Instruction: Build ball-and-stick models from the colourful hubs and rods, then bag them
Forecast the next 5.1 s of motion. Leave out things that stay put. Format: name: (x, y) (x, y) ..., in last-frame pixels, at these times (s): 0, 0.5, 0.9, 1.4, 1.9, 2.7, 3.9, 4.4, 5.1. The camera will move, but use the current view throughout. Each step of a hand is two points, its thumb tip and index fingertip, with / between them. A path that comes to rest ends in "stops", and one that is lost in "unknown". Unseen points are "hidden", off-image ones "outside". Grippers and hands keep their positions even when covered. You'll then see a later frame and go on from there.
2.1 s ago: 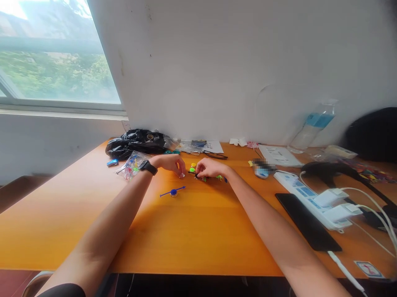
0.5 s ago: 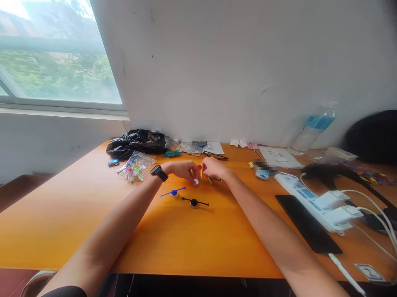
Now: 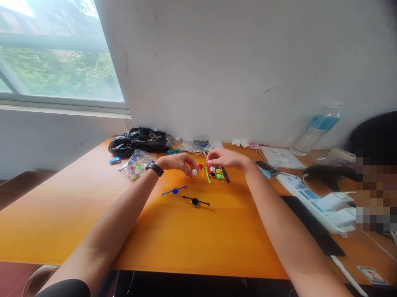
white hub with rod: (194, 172) (196, 168) (196, 169) (198, 180) (198, 190) stops
lime green hub with rod: hidden hidden hidden hidden hidden (192, 165) (195, 166) (196, 171) (189, 181)
left hand: (194, 177)/(197, 173) (199, 170)/(199, 171) (197, 173)/(198, 171) (197, 184)/(201, 181) (194, 173)/(195, 171) (195, 170)/(195, 165) (198, 170)/(199, 169) (193, 172)/(197, 171) (195, 170)/(196, 169)
right hand: (207, 166)/(207, 165) (197, 175)/(196, 166) (196, 172)/(198, 164) (209, 176)/(209, 176) (206, 170)/(207, 170) (200, 160)/(204, 161) (195, 169)/(199, 162) (209, 168)/(209, 169) (208, 167)/(207, 167)

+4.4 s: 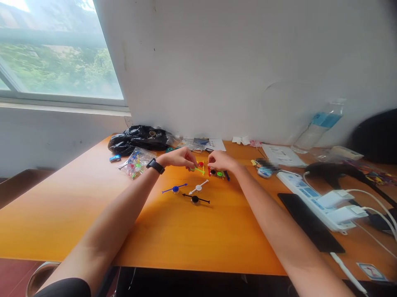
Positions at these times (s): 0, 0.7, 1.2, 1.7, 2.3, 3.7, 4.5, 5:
lime green hub with rod: (197, 168) (189, 179) stops
red hub with rod: (201, 164) (201, 164) (199, 161) (202, 148) (202, 151) (194, 175) stops
yellow hub with rod: hidden hidden (195, 162) (195, 162) (195, 162) (200, 166) (193, 154) (197, 149)
left hand: (194, 170)/(198, 169) (196, 168)/(197, 166) (203, 166)/(203, 164) (207, 155)/(204, 151) (204, 154)/(203, 151) (196, 172)/(196, 172) (195, 158)/(193, 154) (197, 149)/(200, 147)
right hand: (210, 166)/(210, 167) (209, 165)/(208, 165) (206, 156)/(208, 156) (203, 150)/(200, 149) (203, 154)/(203, 149) (203, 169)/(200, 165) (203, 162)/(198, 160) (201, 144)/(202, 145)

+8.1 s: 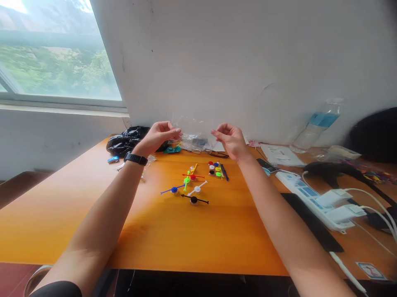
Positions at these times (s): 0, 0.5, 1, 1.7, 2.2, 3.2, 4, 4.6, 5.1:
red hub with rod: (193, 177) (193, 177) (193, 177) (193, 177) (193, 177) (198, 168) (192, 175) (196, 171) (198, 143)
yellow hub with rod: (192, 169) (192, 169) (192, 169) (192, 169) (194, 170) (200, 162) (198, 147) hidden hidden
clear plastic zip bag: (194, 134) (189, 127) (186, 146) (185, 153) (178, 153) (180, 151) (192, 148) (178, 147) (188, 147)
left hand: (180, 129)/(172, 133) (176, 117)/(179, 122) (185, 136)/(189, 139) (181, 164)/(185, 160) (175, 164)/(179, 156) (175, 161)/(179, 155) (192, 160)/(196, 151) (180, 157)/(184, 150) (187, 158)/(194, 147)
right hand: (211, 133)/(218, 133) (207, 133)/(202, 127) (195, 172)/(182, 156) (196, 162)/(196, 162) (197, 175)/(194, 172) (205, 163)/(204, 164) (203, 137)/(203, 140) (203, 172)/(204, 171) (206, 139)/(205, 142)

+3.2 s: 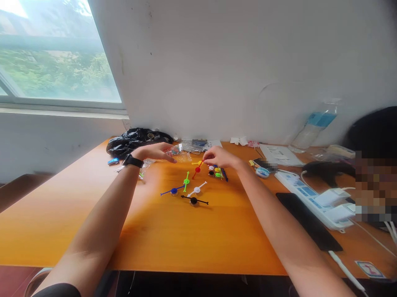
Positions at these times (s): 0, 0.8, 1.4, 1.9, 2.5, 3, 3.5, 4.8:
lime green hub with rod: (186, 181) (186, 181) (186, 181) (186, 181) (186, 181) (190, 181) (190, 180) (192, 144)
red hub with rod: (198, 169) (192, 175) (196, 172) (198, 143) hidden hidden hidden (182, 158)
yellow hub with rod: (200, 163) (198, 147) hidden hidden hidden hidden hidden (172, 161)
clear plastic zip bag: (180, 152) (192, 149) (177, 148) (188, 148) (177, 148) (179, 151) (180, 150) (189, 148)
left hand: (175, 162)/(179, 156) (191, 161)/(196, 152) (180, 157)/(184, 151) (187, 159)/(194, 148) (179, 155)/(184, 149) (178, 159)/(185, 150) (178, 159)/(185, 152) (192, 156)/(198, 148)
right hand: (205, 164)/(204, 165) (203, 138)/(202, 141) (203, 173)/(204, 172) (206, 140)/(205, 142) (195, 172)/(193, 172) (197, 184)/(196, 182) (187, 177)/(191, 174) (200, 137)/(197, 138)

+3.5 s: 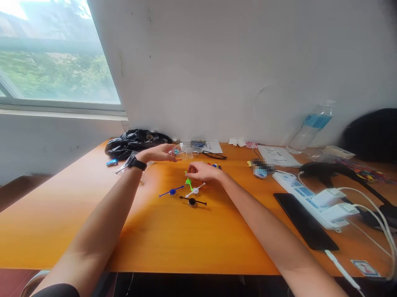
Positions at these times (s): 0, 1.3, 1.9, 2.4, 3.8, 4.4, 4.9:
black hub with rod: (192, 201) (192, 201) (192, 201) (188, 194) (202, 145) (206, 147) (201, 157)
white hub with rod: (195, 191) (195, 191) (195, 191) (191, 190) (203, 148) (205, 149) (199, 146)
lime green hub with rod: (189, 181) (191, 146) (183, 148) (185, 153) (192, 155) (195, 154) (193, 147)
clear plastic zip bag: (179, 152) (187, 150) (178, 144) (181, 149) (197, 151) (199, 150) (196, 143)
left hand: (177, 161)/(184, 153) (191, 158)/(196, 149) (181, 151)/(185, 139) (183, 155)/(187, 145) (192, 159)/(205, 139) (195, 158)/(208, 136) (200, 148)/(199, 122)
right hand: (186, 178)/(190, 176) (198, 139)/(195, 140) (196, 178)/(200, 173) (199, 196)/(204, 195) (206, 144)/(209, 146) (207, 144)/(207, 147) (200, 143)/(200, 134)

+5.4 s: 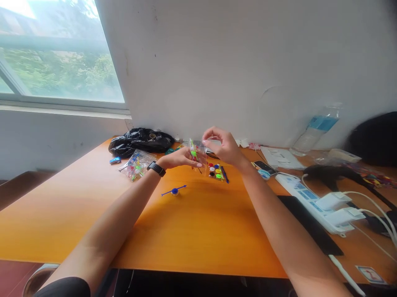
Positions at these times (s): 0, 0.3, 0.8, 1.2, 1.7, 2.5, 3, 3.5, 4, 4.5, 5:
blue hub with rod: (175, 191) (175, 191) (177, 184) (212, 134) (204, 154) (199, 187) (201, 175) (196, 181) (194, 182) (198, 197) (196, 198)
black hub with rod: (198, 167) (196, 153) (196, 163) (200, 166) (210, 168) (215, 198) (209, 188) (205, 191) (204, 193) (209, 211) (210, 211)
white hub with rod: (196, 143) (193, 142) (194, 153) (198, 156) (208, 157) (207, 187) (204, 174) (201, 181) (201, 185) (206, 197) (205, 197)
lime green hub with rod: (194, 153) (190, 146) (191, 158) (195, 160) (205, 160) (206, 186) (197, 170) (198, 176) (197, 178) (205, 203) (205, 203)
red hub with rod: hidden hidden hidden hidden hidden (201, 193) (202, 186) (202, 194) (203, 203) (204, 211) (203, 211)
clear plastic zip bag: (197, 155) (192, 147) (192, 157) (196, 158) (203, 158) (204, 189) (201, 178) (199, 177) (199, 181) (202, 202) (201, 201)
left hand: (203, 166)/(208, 156) (197, 150)/(195, 148) (195, 167)/(194, 161) (201, 169)/(200, 163) (210, 172)/(210, 166) (205, 193)/(206, 179) (204, 188)/(204, 171) (205, 185)/(205, 178) (206, 188)/(205, 181) (204, 182)/(203, 184) (197, 178)/(198, 175)
right hand: (205, 139)/(206, 140) (198, 149)/(198, 153) (186, 185)/(186, 186) (213, 131)/(212, 134) (207, 142)/(206, 143) (218, 177)/(215, 172) (211, 179)/(212, 178) (207, 182)/(205, 183) (207, 184)/(209, 184) (209, 180)/(210, 180) (212, 178)/(211, 177)

